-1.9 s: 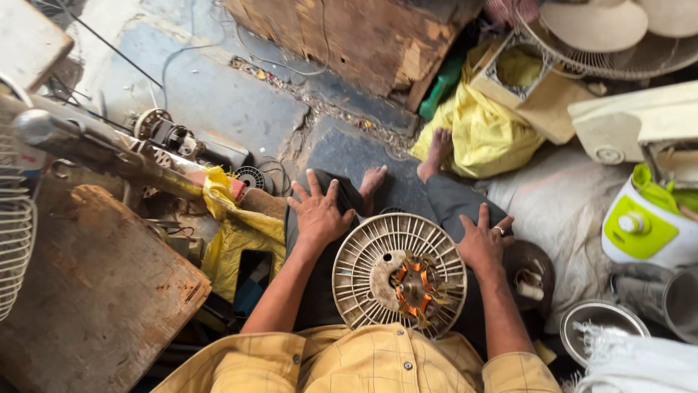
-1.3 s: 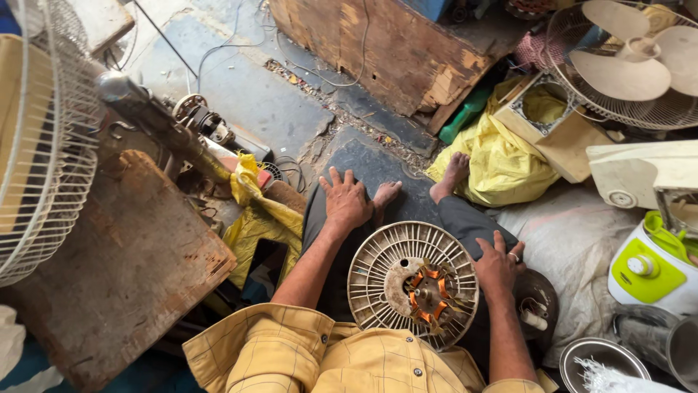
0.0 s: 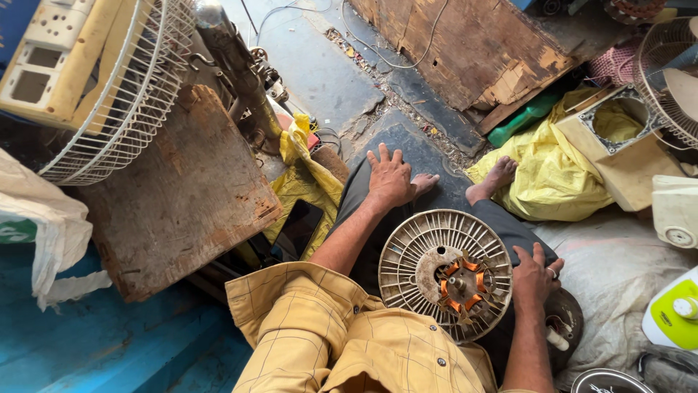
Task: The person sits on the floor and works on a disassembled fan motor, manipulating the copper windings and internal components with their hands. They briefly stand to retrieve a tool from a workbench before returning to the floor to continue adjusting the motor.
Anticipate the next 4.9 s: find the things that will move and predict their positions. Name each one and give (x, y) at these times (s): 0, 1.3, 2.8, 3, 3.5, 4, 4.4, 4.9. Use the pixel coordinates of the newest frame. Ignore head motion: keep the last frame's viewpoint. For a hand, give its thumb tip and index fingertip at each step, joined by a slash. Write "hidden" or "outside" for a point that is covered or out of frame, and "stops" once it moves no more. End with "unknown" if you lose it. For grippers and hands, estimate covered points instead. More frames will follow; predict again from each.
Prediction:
left hand: (435, 181)/(405, 173) (435, 182)/(404, 176) (434, 186)/(403, 176) (425, 185)/(404, 174) (405, 193)/(396, 176) (409, 194)/(407, 181) (462, 313)/(488, 307) (458, 303)/(471, 292)
right hand: (515, 258)/(515, 242) (507, 258)/(514, 243) (507, 261)/(515, 245) (501, 262)/(515, 247) (514, 317)/(522, 306) (477, 318)/(487, 304) (480, 319)/(484, 304) (493, 316)/(518, 295)

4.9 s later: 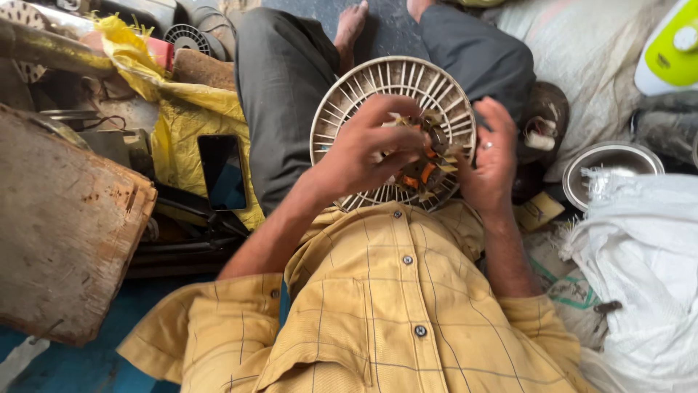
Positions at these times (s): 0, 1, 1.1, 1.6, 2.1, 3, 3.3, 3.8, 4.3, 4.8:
fan motor with copper windings on round grille: (394, 133) (431, 70) (463, 39) outside (230, 74) (246, 96) (274, 135) (247, 152) (237, 159) hidden
left hand: (411, 158)/(420, 141) (338, 65)/(304, 11) (287, 60)/(256, 15) (234, 135)/(171, 129) (211, 133)/(184, 133) (306, 161)/(281, 143) (312, 184)/(293, 193) (333, 187)/(287, 202) (242, 77)/(244, 82) outside
right hand: (456, 151)/(478, 113) (511, 74)/(496, 63) (553, 47)/(535, 38) outside outside/(275, 8) (264, 29)/(275, 41) (272, 86)/(279, 89) (236, 109)/(249, 89) outside outside

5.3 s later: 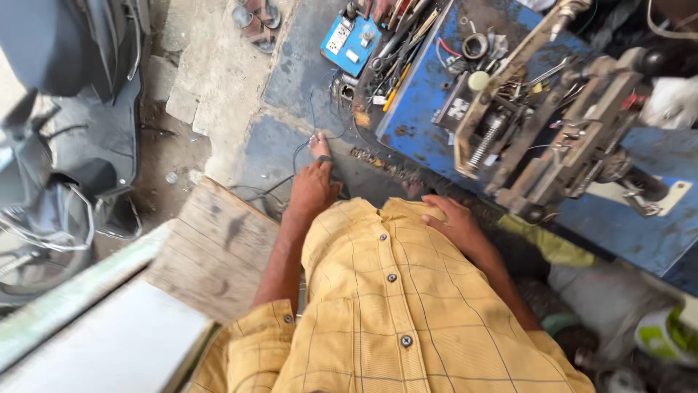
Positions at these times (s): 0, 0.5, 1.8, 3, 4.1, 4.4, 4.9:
left hand: (338, 186)/(329, 168) (316, 113)/(314, 94) (356, 97)/(356, 91) outside outside outside unknown
right hand: (425, 219)/(426, 199) (386, 133)/(401, 113) (382, 109)/(393, 110) (369, 128)/(377, 130) (389, 85)/(378, 108) (352, 93)/(336, 120) (337, 82)/(334, 105)

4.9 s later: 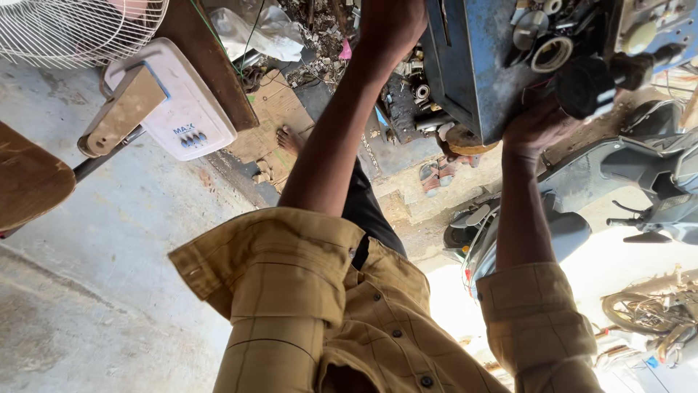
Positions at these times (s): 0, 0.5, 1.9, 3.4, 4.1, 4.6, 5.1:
blue metal cabinet door: (427, 70) (407, 79) (393, 116) (467, 139) (418, 131) hidden hidden
right hand: (569, 96)/(590, 76) (575, 92)/(596, 80) (596, 112)/(642, 107) (564, 101)/(612, 98) (561, 91)/(583, 80) (525, 83)/(564, 63) (508, 131)/(535, 111)

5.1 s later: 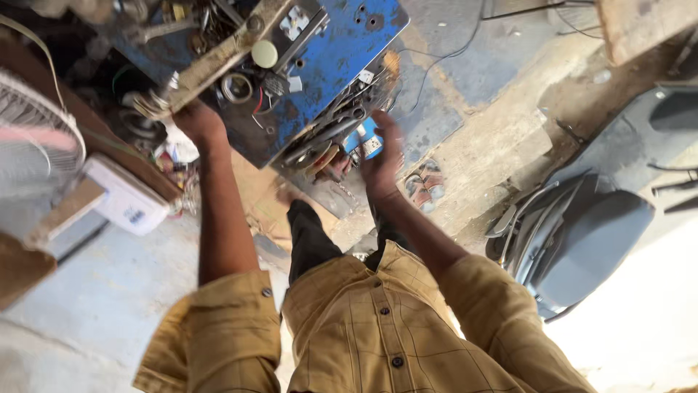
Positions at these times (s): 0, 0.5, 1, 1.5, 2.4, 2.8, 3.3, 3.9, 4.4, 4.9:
dark-handled metal scissors: hidden (361, 97) (509, 137) outside outside outside outside outside outside outside
left hand: (176, 75)/(177, 66) (170, 98)/(163, 93) (173, 81)/(171, 98) (176, 86)/(149, 98) outside outside outside outside outside outside
right hand: (362, 136)/(374, 111) (353, 118)/(355, 103) (501, 153)/(507, 139) outside outside unknown

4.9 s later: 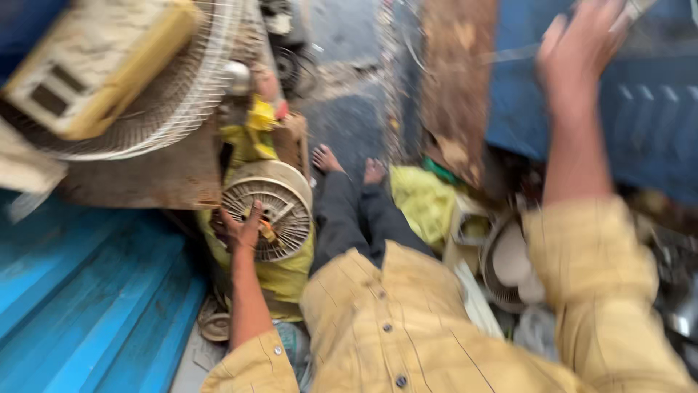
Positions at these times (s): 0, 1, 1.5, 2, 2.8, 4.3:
fan motor with copper windings on round grille: (264, 214) (388, 181) (385, 216) (314, 251) (300, 267) (302, 270)
left hand: (264, 199)/(212, 200) (356, 203)/(327, 181) (345, 218)/(350, 194) (311, 228)/(322, 215) (282, 292)/(317, 283) (293, 286)/(306, 268)
right hand: (567, 28)/(580, 12) (414, 159)/(430, 162) (419, 214)/(428, 223) (343, 272)/(345, 272) (286, 333)/(295, 332) (303, 365)/(309, 354)

